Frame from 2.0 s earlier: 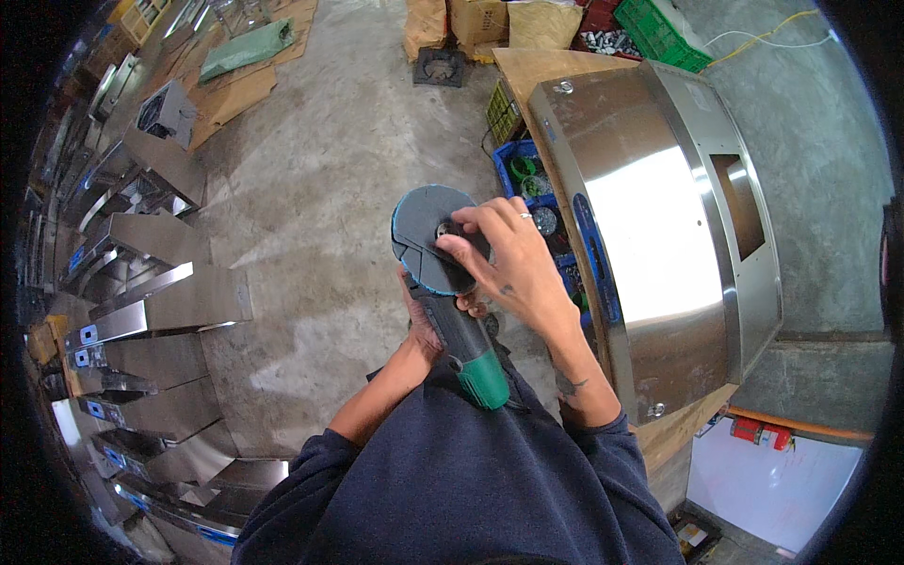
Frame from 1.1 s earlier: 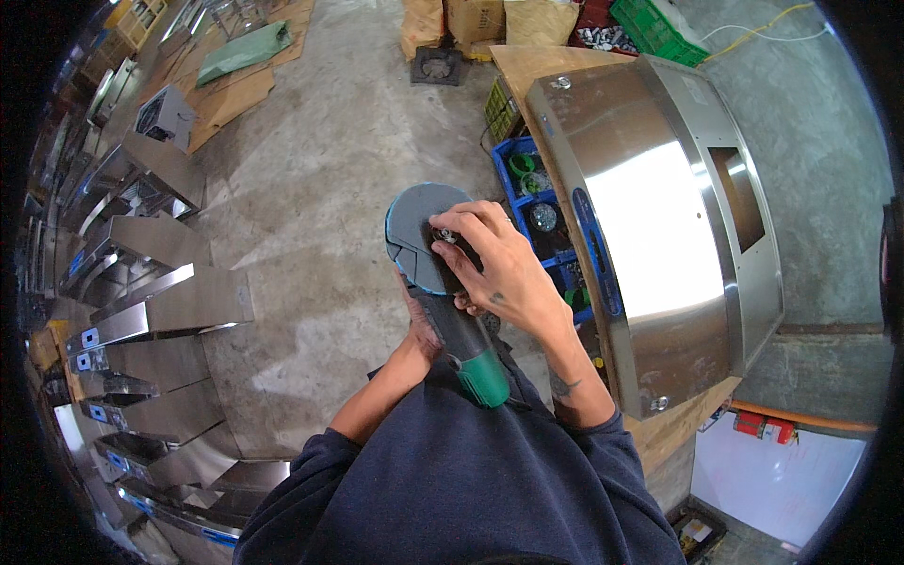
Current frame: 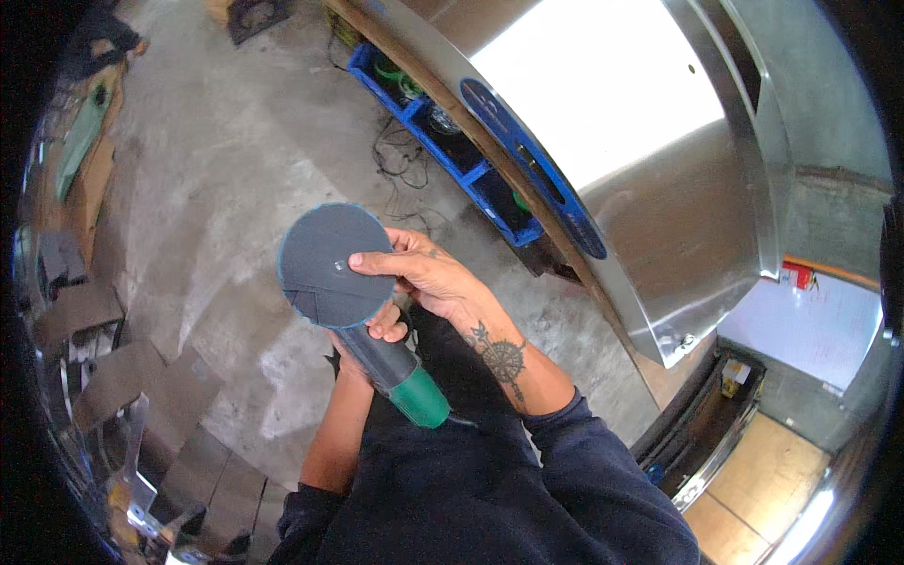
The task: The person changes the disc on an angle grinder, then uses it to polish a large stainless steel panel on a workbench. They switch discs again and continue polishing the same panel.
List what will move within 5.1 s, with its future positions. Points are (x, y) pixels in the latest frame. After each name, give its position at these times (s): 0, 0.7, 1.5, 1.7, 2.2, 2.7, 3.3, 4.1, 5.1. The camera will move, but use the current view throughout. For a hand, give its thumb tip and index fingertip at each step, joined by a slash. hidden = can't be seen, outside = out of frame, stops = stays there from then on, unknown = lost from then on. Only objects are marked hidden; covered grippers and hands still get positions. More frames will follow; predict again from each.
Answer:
green and black angle grinder: (384, 357) (344, 223) (343, 216) (338, 213) (344, 211) (368, 213) (371, 223) (375, 303) (576, 415)
grey flap disc: hidden hidden hidden hidden hidden (392, 151) (370, 165) (406, 195) (683, 356)
left hand: (321, 304)/(365, 291) (307, 205)/(327, 185) (312, 198)/(329, 180) (297, 198)/(325, 178) (307, 184)/(337, 178) (338, 174)/(378, 177) (346, 179)/(388, 181) (356, 214)/(422, 241) (627, 320)/(643, 388)
right hand: (357, 261)/(347, 249) (508, 205)/(515, 187) (512, 185)/(525, 176) (528, 202)/(529, 191) (534, 212)/(534, 203) (407, 164)/(413, 155) (382, 166)/(386, 170) (402, 231)/(434, 148) (687, 399)/(711, 375)

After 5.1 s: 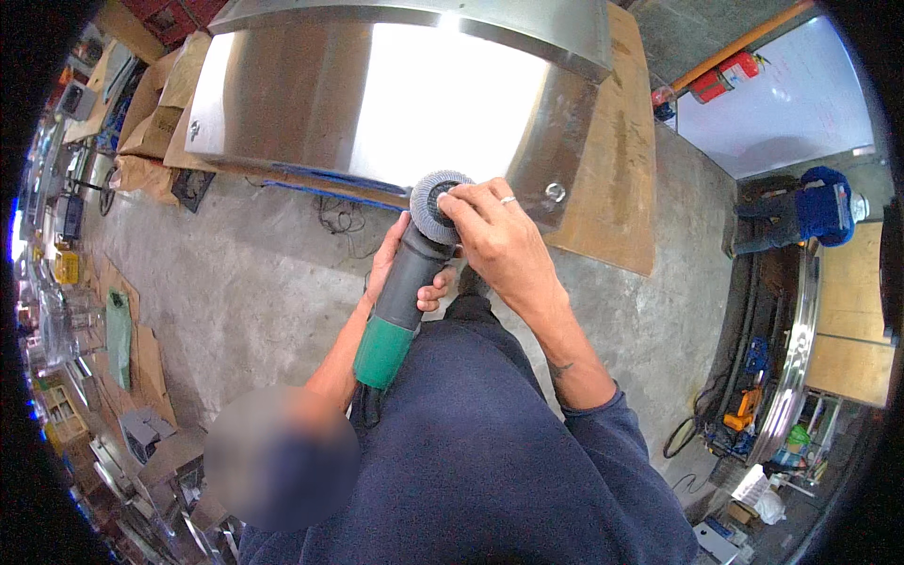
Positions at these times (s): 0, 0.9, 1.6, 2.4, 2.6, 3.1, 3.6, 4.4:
green and black angle grinder: (403, 297) (481, 247) (484, 246) (500, 253) stops
grey flap disc: (445, 206) (546, 169) (549, 171) (567, 179) (565, 180) (564, 181) (571, 182) (575, 183)
small metal lock nut: (446, 203) (554, 163) (559, 165) (578, 174) (575, 176) (575, 177) (586, 176) (588, 178)
left hand: (396, 215)/(462, 251) (492, 167)/(544, 213) (496, 171)/(548, 216) (511, 175)/(563, 223) (513, 177)/(564, 224) (514, 177)/(565, 224) (515, 177)/(568, 225) (523, 179)/(575, 226)
right hand: (464, 233)/(449, 200) (572, 178)/(554, 156) (575, 188)/(564, 160) (598, 193)/(588, 168) (593, 200)/(588, 176) (589, 199)/(587, 173) (595, 199)/(594, 160) (599, 197)/(596, 172)

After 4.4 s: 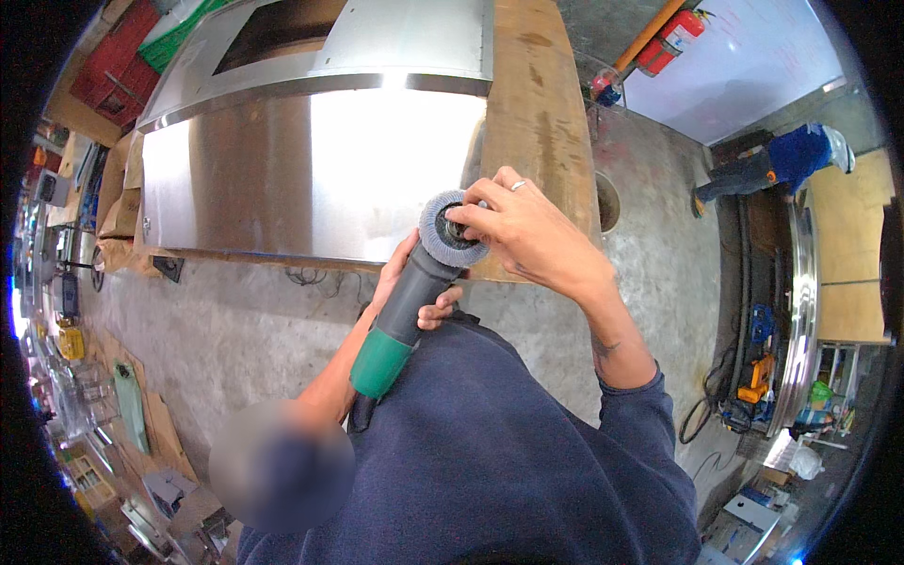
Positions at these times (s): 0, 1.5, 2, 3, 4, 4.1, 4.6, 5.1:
green and black angle grinder: (398, 314) (397, 304) (398, 304) (405, 287) (413, 306) (408, 308) (422, 298) (428, 298)
grey flap disc: (455, 227) (458, 230) (465, 233) (483, 209) (474, 218) (466, 221) (497, 221) (505, 220)
left hand: (410, 231)/(470, 271) (408, 223)/(466, 268) (415, 223)/(468, 273) (391, 161)/(453, 218) (387, 195)/(445, 220) (381, 200)/(438, 224) (399, 199)/(463, 215) (419, 204)/(465, 205)
right hand: (473, 243)/(465, 216) (477, 242)/(483, 233) (481, 239)/(491, 226) (512, 255)/(526, 233) (488, 217)/(479, 214) (490, 211)/(471, 228) (497, 232)/(497, 218) (503, 230)/(503, 215)

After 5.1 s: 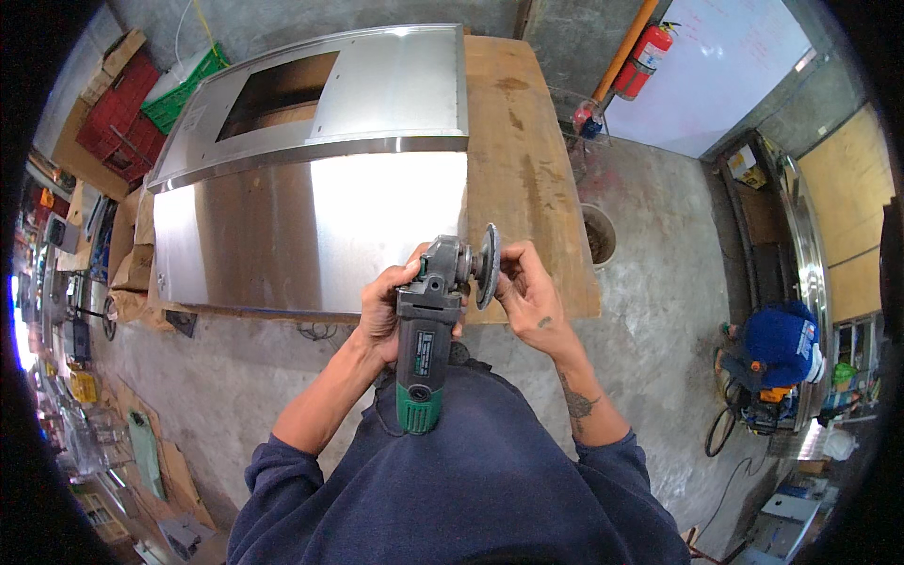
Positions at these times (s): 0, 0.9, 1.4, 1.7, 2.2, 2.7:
green and black angle grinder: (425, 342) (437, 354) (430, 323) (501, 272) (545, 255) (545, 261)
grey flap disc: (489, 266) (498, 292) (493, 250) (539, 190) (561, 210) (558, 216)
left hand: (410, 258)/(452, 256) (420, 287)/(457, 261) (412, 225)/(462, 246) (473, 176)/(518, 207) (386, 315)/(398, 319) (263, 264)/(282, 253)
right hand: (488, 274)/(487, 262) (508, 296)/(485, 283) (550, 252)/(529, 198) (515, 289)/(473, 292) (525, 264)/(552, 258) (527, 280)/(557, 273)

